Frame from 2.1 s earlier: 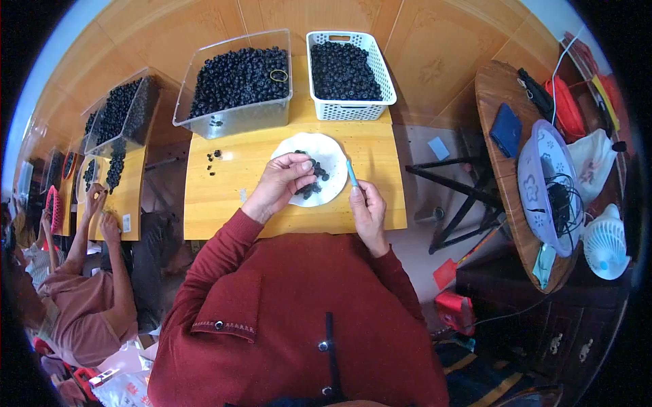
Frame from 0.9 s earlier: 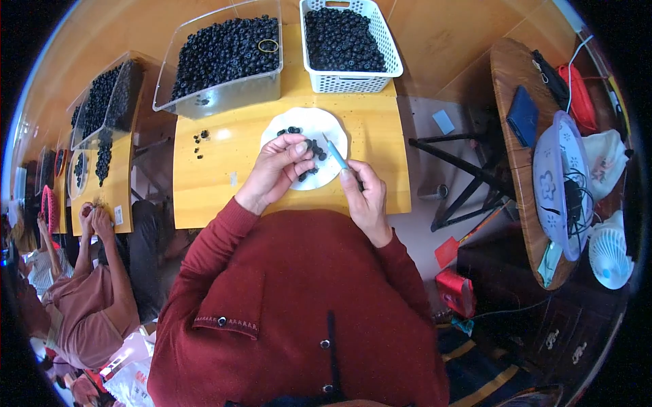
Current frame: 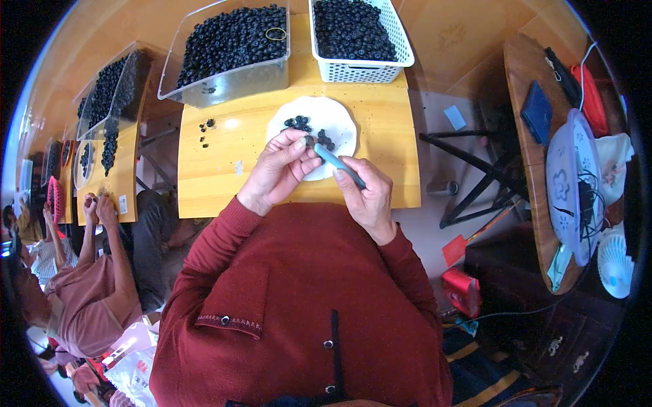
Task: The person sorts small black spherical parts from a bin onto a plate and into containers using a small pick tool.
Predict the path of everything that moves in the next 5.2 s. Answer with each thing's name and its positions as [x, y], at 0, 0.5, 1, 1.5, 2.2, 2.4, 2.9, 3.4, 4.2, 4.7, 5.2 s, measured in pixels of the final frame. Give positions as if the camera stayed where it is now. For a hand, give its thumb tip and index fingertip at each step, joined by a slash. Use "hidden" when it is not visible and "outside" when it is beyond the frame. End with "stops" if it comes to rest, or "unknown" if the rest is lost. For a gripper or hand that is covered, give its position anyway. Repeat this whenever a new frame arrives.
teal-handled pick tool: [334, 161] [351, 154] [363, 159] [376, 164] [372, 168] [371, 168] [372, 167] [359, 160] [342, 165] [345, 168] [347, 169]
small black round part: [309, 140] [309, 149] [325, 137] hidden hidden hidden hidden hidden hidden hidden hidden
left hand: [296, 142]/[303, 135] [299, 152]/[305, 143] [315, 136]/[318, 132] [333, 87]/[329, 82] [320, 140]/[325, 135] [318, 138]/[324, 135] [322, 142]/[328, 136] [308, 135]/[314, 127] [312, 144]/[320, 136] [314, 148]/[322, 142] [317, 148]/[324, 143]
right hand: [338, 171]/[343, 160] [353, 163]/[356, 154] [367, 171]/[368, 164] [377, 177]/[377, 171] [374, 178]/[374, 172] [373, 179]/[373, 173] [373, 178]/[373, 172] [363, 172]/[363, 165] [347, 176]/[352, 164] [348, 180]/[356, 166] [350, 179]/[358, 166]

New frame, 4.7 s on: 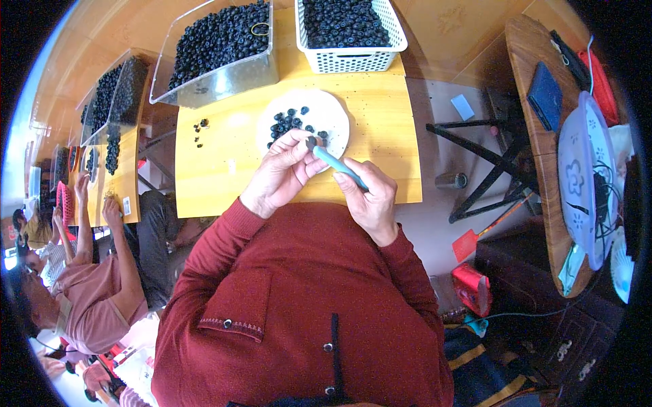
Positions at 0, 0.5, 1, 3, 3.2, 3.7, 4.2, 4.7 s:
teal-handled pick tool: [334, 163] [337, 163] [341, 164] [375, 152] [375, 153] [373, 152] [373, 150] [364, 156]
left hand: [300, 142]/[308, 136] [303, 143]/[311, 137] [307, 144]/[316, 139] [316, 135]/[322, 126] [320, 138]/[325, 130] [321, 136]/[324, 128] [306, 136]/[311, 128] [306, 147]/[308, 136]
right hand: [338, 175]/[346, 160] [341, 174]/[349, 160] [344, 174]/[351, 159] [376, 164]/[378, 159] [375, 165]/[377, 160] [374, 165]/[375, 159] [375, 164]/[375, 158] [363, 168]/[364, 165]

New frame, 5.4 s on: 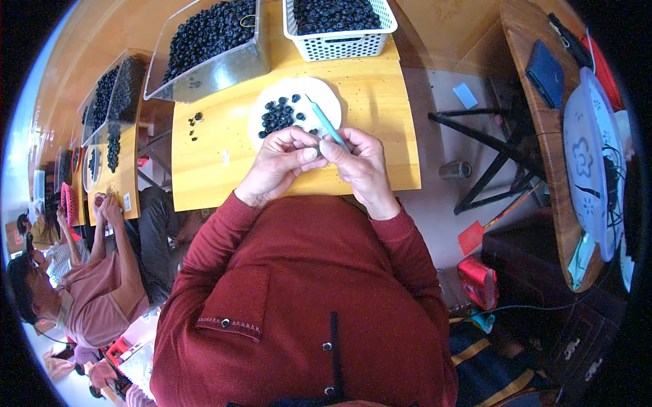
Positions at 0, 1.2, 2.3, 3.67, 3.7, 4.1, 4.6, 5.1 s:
teal-handled pick tool: [326, 123] [335, 153] [338, 157] [370, 140] [370, 139] [378, 135] stops
small black round part: [319, 151] [309, 132] [307, 138] hidden hidden hidden hidden hidden
left hand: [310, 152]/[315, 143] [297, 134]/[303, 126] [299, 137]/[305, 132] [321, 62]/[320, 53] [320, 42]/[318, 33] [323, 129]/[327, 118] [311, 138]/[318, 130] [311, 133]/[317, 124]
right hand: [325, 142]/[323, 141] [339, 164]/[345, 152] [343, 169]/[348, 157] [372, 153]/[372, 147] [372, 153]/[372, 148] [378, 149]/[377, 144] stops

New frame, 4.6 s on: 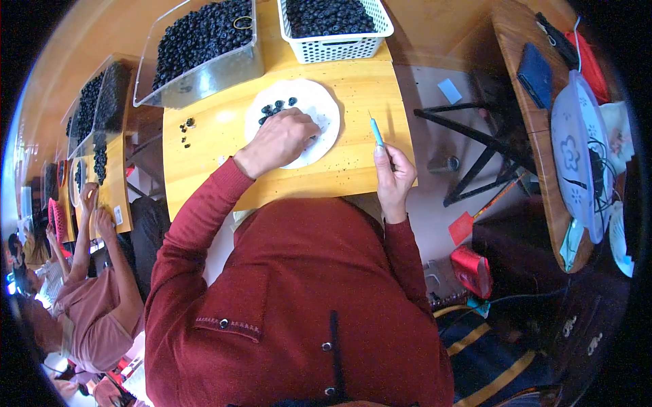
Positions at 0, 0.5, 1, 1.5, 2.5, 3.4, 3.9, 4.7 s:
teal-handled pick tool: [378, 136] [379, 136] [380, 134] [369, 137] [334, 158] [334, 140] [353, 144] [376, 140]
small black round part: [312, 136] [311, 129] [292, 124] [289, 128] [307, 138] [332, 157] [335, 168] hidden
left hand: [309, 141]/[315, 133] [311, 136]/[316, 127] [288, 127]/[293, 119] [280, 130]/[285, 122] [293, 138]/[300, 134] [320, 160]/[327, 153] [324, 164]/[330, 158] [312, 82]/[311, 74]
right hand: [378, 148]/[376, 145] [377, 148]/[377, 145] [378, 148]/[380, 145] [369, 149]/[372, 144] [341, 168]/[345, 157] [328, 161]/[333, 147] [343, 160]/[341, 151] [368, 154]/[368, 148]

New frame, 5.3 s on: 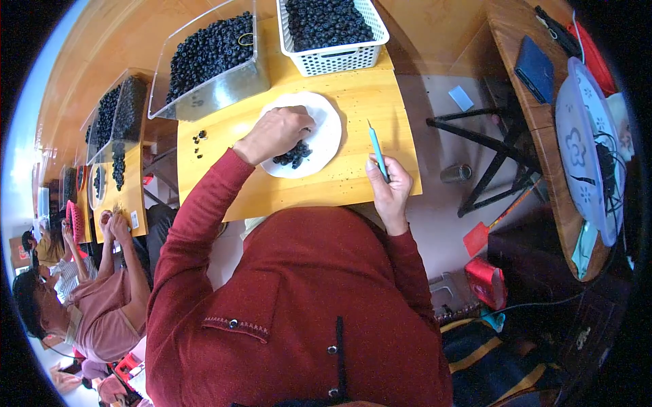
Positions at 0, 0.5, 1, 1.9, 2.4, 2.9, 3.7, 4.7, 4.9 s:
teal-handled pick tool: [377, 149] [374, 150] [360, 156] [340, 163] [348, 154] [360, 149] [364, 149] [360, 149] [354, 151]
small black round part: [307, 129] [312, 125] [308, 132] [317, 144] [318, 146] [318, 112] hidden hidden hidden
small black round part: [297, 113] [297, 113] [297, 113] [297, 113] [297, 113] [297, 113] [297, 113] [308, 130] [307, 136]
left hand: [304, 133]/[309, 128] [308, 128]/[313, 122] [298, 132]/[303, 126] [307, 144]/[314, 140] [307, 148]/[316, 141] [308, 112]/[312, 110] [295, 116]/[298, 111] [303, 133]/[308, 124] [300, 138]/[305, 130]
right hand: [369, 163]/[370, 158] [368, 161]/[367, 159] [356, 167]/[357, 163] [346, 173]/[351, 163] [351, 165]/[353, 160] [362, 162]/[364, 158] [366, 162]/[366, 159] [364, 162]/[363, 159] [356, 164]/[357, 161]

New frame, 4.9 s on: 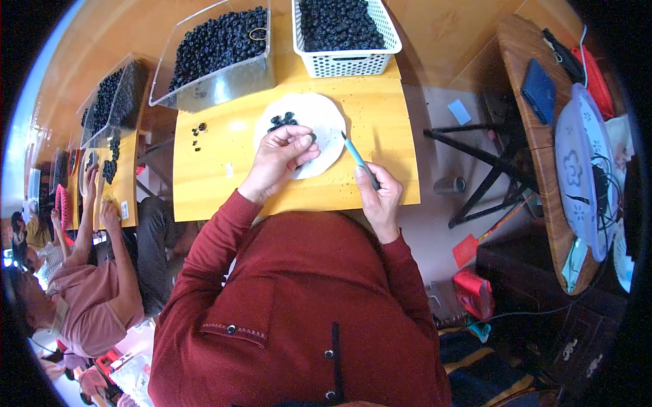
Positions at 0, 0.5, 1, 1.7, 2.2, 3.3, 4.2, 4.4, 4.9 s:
teal-handled pick tool: [357, 157] [335, 163] [336, 169] [346, 162] [341, 167] [353, 161] stops
small black round part: [312, 137] [309, 142] [312, 150] [317, 156] [335, 180] [324, 44] hidden hidden hidden
left hand: [304, 139]/[309, 131] [298, 144]/[306, 135] [302, 149]/[308, 144] [309, 156]/[315, 151] [328, 179]/[334, 174] [321, 48]/[319, 40] [294, 125]/[301, 119] [303, 129]/[312, 123] [298, 131]/[302, 123]
right hand: [358, 169]/[359, 167] [341, 176]/[342, 172] [340, 178]/[342, 171] [348, 173]/[349, 170] [338, 180]/[334, 172] [349, 176]/[344, 175] stops

